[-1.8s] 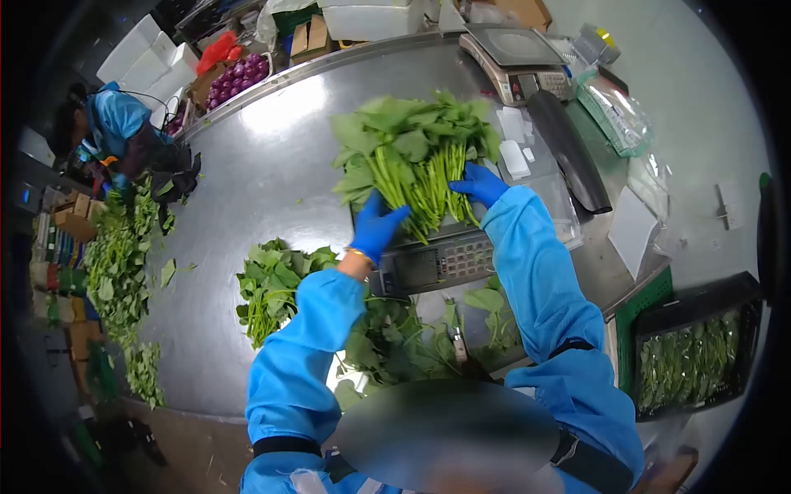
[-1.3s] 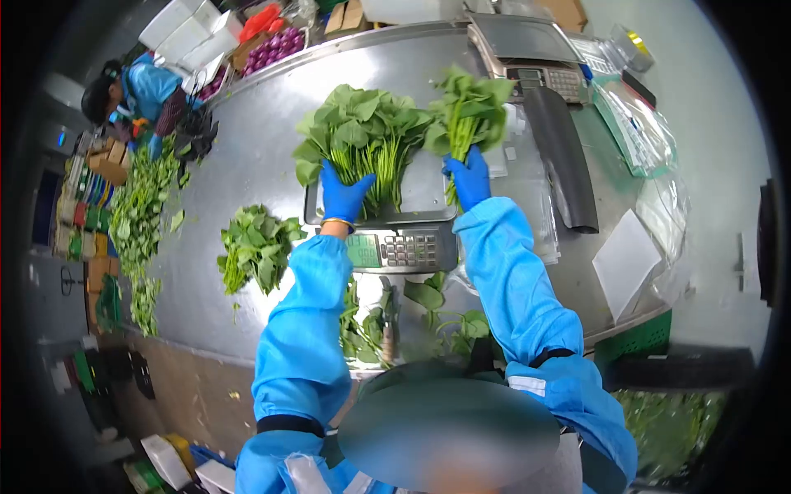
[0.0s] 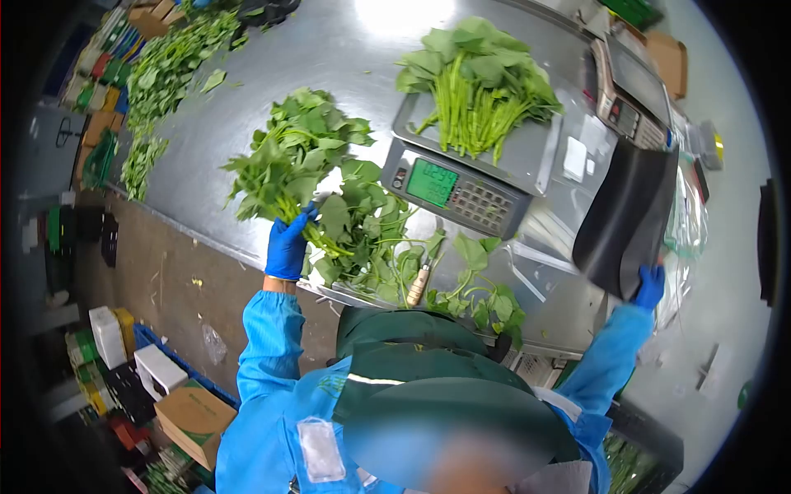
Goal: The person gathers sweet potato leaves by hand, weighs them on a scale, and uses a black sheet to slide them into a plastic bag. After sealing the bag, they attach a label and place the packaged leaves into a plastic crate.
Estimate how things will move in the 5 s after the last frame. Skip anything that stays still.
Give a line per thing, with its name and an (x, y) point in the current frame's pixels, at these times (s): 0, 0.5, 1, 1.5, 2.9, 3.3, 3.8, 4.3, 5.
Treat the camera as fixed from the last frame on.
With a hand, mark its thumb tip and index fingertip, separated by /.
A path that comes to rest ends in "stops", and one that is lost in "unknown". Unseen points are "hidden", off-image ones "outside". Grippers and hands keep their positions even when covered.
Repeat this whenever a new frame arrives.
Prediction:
small bunch of sweet potato leaves: (279, 185) (389, 172) (395, 174) (369, 168) (362, 173) (298, 109) (263, 103) hidden hidden
black flexible sheet: (627, 217) (564, 253) stops
left hand: (304, 218)/(305, 205) (399, 209)/(411, 189) (411, 216)/(413, 200) (390, 195)/(393, 184) (372, 213)/(375, 202) (297, 155)/(297, 138) (249, 129)/(247, 114) (246, 139)/(244, 133) (374, 66)/(381, 57)
right hand: (642, 268)/(653, 256) (526, 264)/(530, 245) (450, 235)/(448, 220) (490, 214)/(487, 201) (389, 247)/(393, 246) (400, 258)/(403, 242) (489, 216)/(493, 207) (488, 204)/(488, 193) (461, 216)/(466, 203)

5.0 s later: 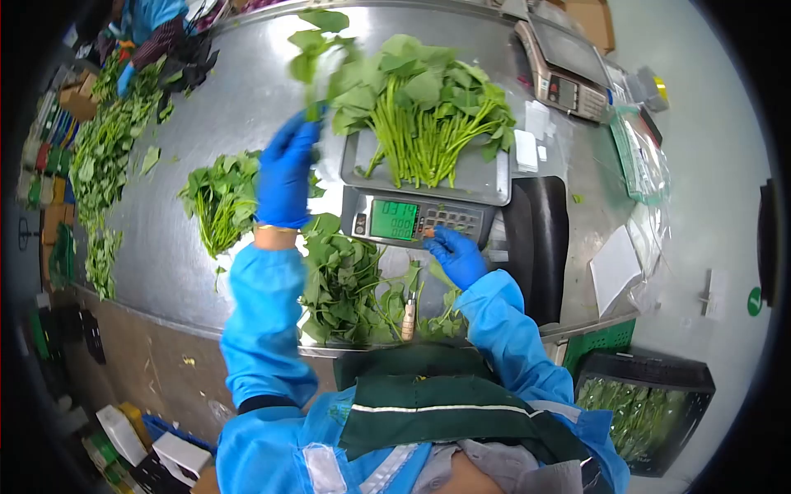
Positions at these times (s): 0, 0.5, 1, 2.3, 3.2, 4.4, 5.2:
large bunch of sweet potato leaves: (423, 109) (423, 109) (426, 112) (547, 244) (545, 265) (547, 263) (543, 250)
left hand: (309, 128)/(313, 113) (382, 150)/(377, 132) (376, 130)/(368, 129) (528, 292)/(516, 261) (514, 301)/(507, 287) (513, 311)/(498, 296) (528, 290)/(522, 281)
right hand: (431, 246)/(433, 231) (462, 262)/(461, 251) (478, 148)/(477, 146) (526, 285)/(537, 275) (575, 284)/(571, 273) (546, 289)/(546, 279) (535, 296)/(536, 290)

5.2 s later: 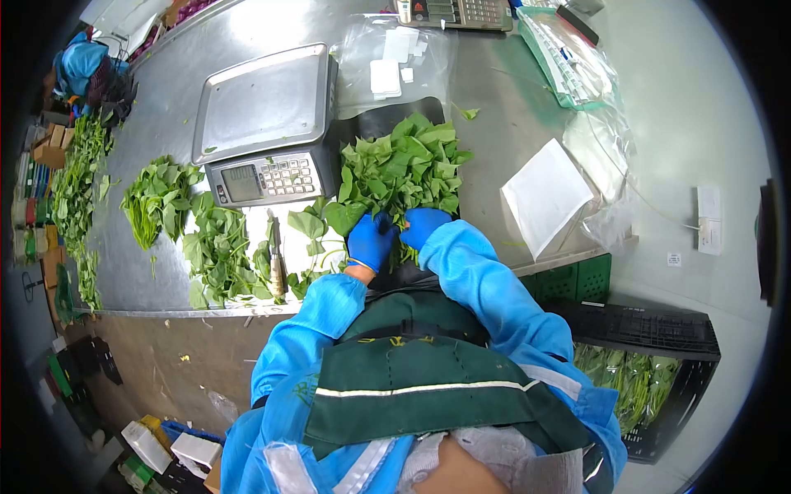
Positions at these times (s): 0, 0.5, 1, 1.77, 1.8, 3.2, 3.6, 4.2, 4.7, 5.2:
large bunch of sweet potato leaves: (402, 179) (400, 184) (405, 181) (450, 210) (451, 208) (512, 243) (483, 253) (466, 232) (463, 206) (462, 184)
black flexible sheet: (398, 185) (398, 185) (405, 194) (424, 207) (422, 205) (476, 249) (445, 256) (432, 244) (433, 225) (431, 201)
clear plastic bag: hidden hidden hidden (405, 102) (405, 102) (405, 102) (407, 102) (402, 95) (397, 106) (432, 148)
left hand: (396, 229)/(387, 220) (374, 262)/(370, 254) (373, 228)/(374, 219) (424, 230)/(440, 191) (423, 231)/(440, 193) (412, 176)/(411, 159) (392, 163)/(394, 154) (393, 137)/(388, 133) (400, 159)/(396, 144) (430, 203)/(427, 190)
right hand: (407, 235)/(413, 228) (504, 192)/(502, 171) (460, 180)/(457, 179) (453, 193)/(458, 176) (455, 183)/(462, 163) (490, 274)/(498, 238) (465, 289)/(476, 245) (449, 264)/(468, 223) (440, 232)/(463, 199) (434, 210)/(472, 188)

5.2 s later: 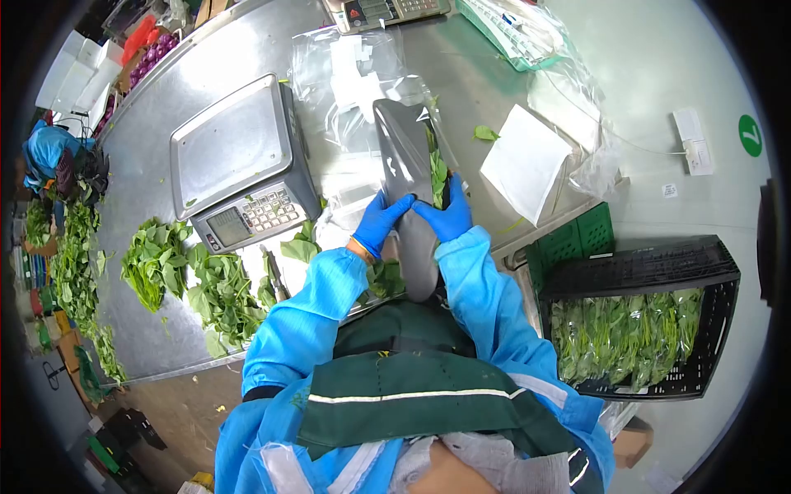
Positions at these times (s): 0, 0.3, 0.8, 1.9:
large bunch of sweet potato leaves: (436, 173) (419, 209) (407, 213) (401, 260)
black flexible sheet: (413, 198) (414, 217) (404, 222) (409, 279)
clear plastic bag: (395, 146) (408, 157) (409, 192) (378, 308)
left hand: (410, 199)/(405, 188) (384, 214)/(379, 201) (363, 261)/(364, 256) (376, 291)/(348, 192)
right hand: (416, 205)/(449, 174) (444, 218)/(454, 198) (445, 263)/(446, 260) (515, 306)/(502, 294)

